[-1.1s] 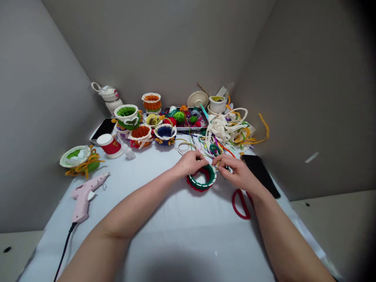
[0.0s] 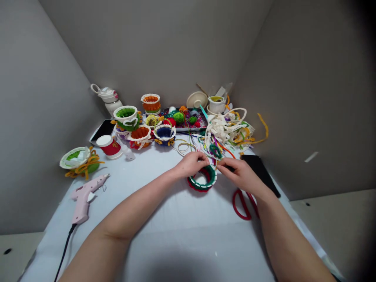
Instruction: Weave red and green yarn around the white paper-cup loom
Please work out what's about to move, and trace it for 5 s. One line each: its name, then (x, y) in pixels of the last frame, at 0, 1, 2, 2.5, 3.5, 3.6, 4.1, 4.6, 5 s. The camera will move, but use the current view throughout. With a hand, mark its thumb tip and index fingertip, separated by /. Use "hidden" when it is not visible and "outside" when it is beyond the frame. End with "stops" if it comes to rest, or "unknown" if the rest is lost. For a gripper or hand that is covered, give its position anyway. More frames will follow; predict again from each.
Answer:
right hand: (218, 167)/(219, 172) (213, 171)/(212, 176) (220, 173)/(218, 176) (216, 173)/(214, 176) (221, 174)/(216, 176) (222, 174)/(216, 175) (218, 173)/(216, 175) (224, 178)/(221, 181) (218, 175)/(217, 180)

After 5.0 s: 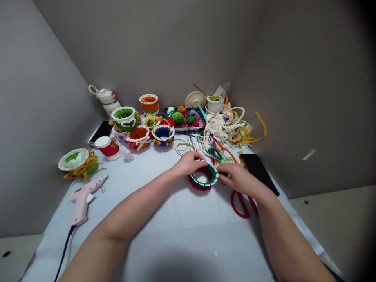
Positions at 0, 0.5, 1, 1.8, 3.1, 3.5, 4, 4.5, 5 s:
paper-cup loom woven with red and green yarn: (203, 178) (202, 181) (176, 164) (189, 180) (200, 177) stops
small bundle of green yarn: (213, 154) (213, 154) (248, 161) (226, 159) stops
left hand: (207, 164)/(205, 165) (211, 168)/(209, 170) (187, 150)/(185, 151) (201, 165)/(200, 166) (204, 161)/(201, 163) (204, 160)/(201, 163) (202, 161)/(200, 164) (210, 164)/(208, 166) (207, 162)/(204, 164)
right hand: (217, 175)/(216, 179) (213, 172)/(211, 175) (273, 149)/(262, 147) (235, 152)/(232, 144) (212, 168)/(211, 172) (218, 169)/(216, 172) (214, 169)/(213, 174) (212, 168)/(211, 172) (219, 169)/(216, 171)

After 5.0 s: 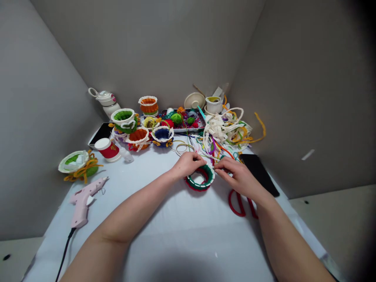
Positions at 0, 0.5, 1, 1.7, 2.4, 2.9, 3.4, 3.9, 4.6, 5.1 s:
right hand: (218, 170)/(215, 172) (216, 171)/(214, 174) (215, 174)/(213, 176) (220, 177)/(217, 180) (211, 170)/(209, 174) (212, 171)/(210, 175) (216, 170)/(213, 173) (220, 174)/(217, 177) (212, 172)/(209, 176) (220, 173)/(217, 175)

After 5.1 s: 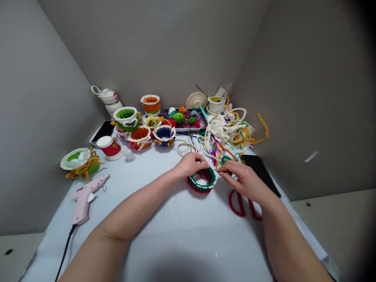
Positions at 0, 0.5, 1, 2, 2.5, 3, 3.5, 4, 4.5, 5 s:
right hand: (222, 173)/(219, 175) (220, 176)/(217, 179) (217, 177)/(215, 182) (220, 175)/(216, 177) (220, 180)/(217, 182) (220, 182)/(219, 186) (212, 176)/(211, 182) (220, 179)/(216, 182) (217, 179)/(215, 181) (223, 180)/(220, 184)

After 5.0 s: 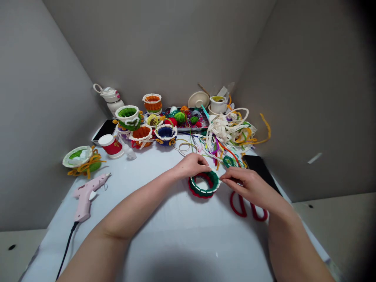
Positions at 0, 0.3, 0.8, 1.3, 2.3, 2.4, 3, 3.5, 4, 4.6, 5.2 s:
left hand: (212, 170)/(209, 171) (211, 170)/(208, 171) (215, 172)/(214, 172) (214, 171)/(214, 173) (215, 171)/(212, 172) (214, 171)/(212, 172) (213, 169)/(210, 171) (213, 169)/(210, 170) (209, 171)/(209, 171) (217, 176)/(216, 175) (215, 174)/(214, 176)
right hand: (224, 180)/(222, 184) (221, 181)/(221, 186) (217, 178)/(217, 183) (218, 178)/(219, 183) (221, 180)/(218, 182) (220, 181)/(218, 184) (225, 179)/(224, 183) (223, 178)/(225, 183) (218, 177)/(219, 181) (216, 176)/(217, 181) (221, 177)/(222, 182)

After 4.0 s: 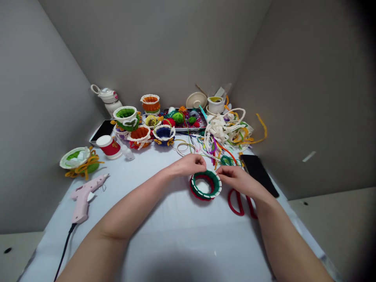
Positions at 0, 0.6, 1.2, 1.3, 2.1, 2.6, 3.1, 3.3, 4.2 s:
left hand: (206, 170)/(207, 170) (214, 175)/(213, 175) (213, 173)/(212, 175) (212, 173)/(212, 175) (211, 174)/(211, 174) (213, 173)/(210, 173) (213, 173)/(209, 173) (212, 172)/(208, 173) (215, 173)/(212, 174)
right hand: (216, 176)/(216, 180) (214, 175)/(215, 180) (219, 176)/(219, 181) (219, 179)/(219, 183) (214, 178)/(214, 182) (222, 178)/(219, 182) (220, 180)/(219, 183) (224, 181)/(222, 185) (214, 175)/(214, 180)

